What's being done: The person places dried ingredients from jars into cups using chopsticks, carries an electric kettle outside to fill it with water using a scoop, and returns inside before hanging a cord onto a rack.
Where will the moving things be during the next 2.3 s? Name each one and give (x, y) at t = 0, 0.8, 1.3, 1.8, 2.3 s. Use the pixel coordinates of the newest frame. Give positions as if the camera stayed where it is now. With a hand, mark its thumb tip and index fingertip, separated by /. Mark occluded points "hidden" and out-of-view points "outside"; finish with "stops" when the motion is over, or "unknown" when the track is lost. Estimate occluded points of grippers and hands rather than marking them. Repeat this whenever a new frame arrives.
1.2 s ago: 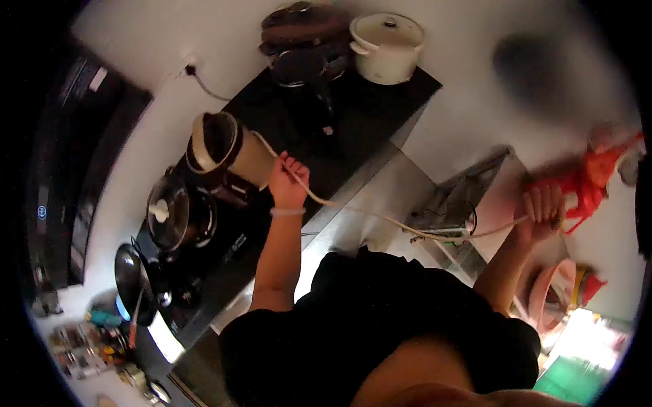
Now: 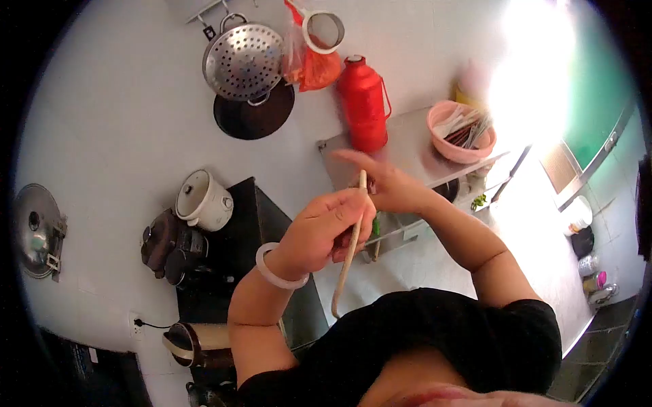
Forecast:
white power cord: (354, 236) (375, 38) outside (330, 7) (322, 46)
left hand: (357, 194)/(362, 226) (370, 65)/(373, 60) outside outside outside
right hand: (354, 195)/(344, 164) outside outside outside (416, 35)/(411, 27)

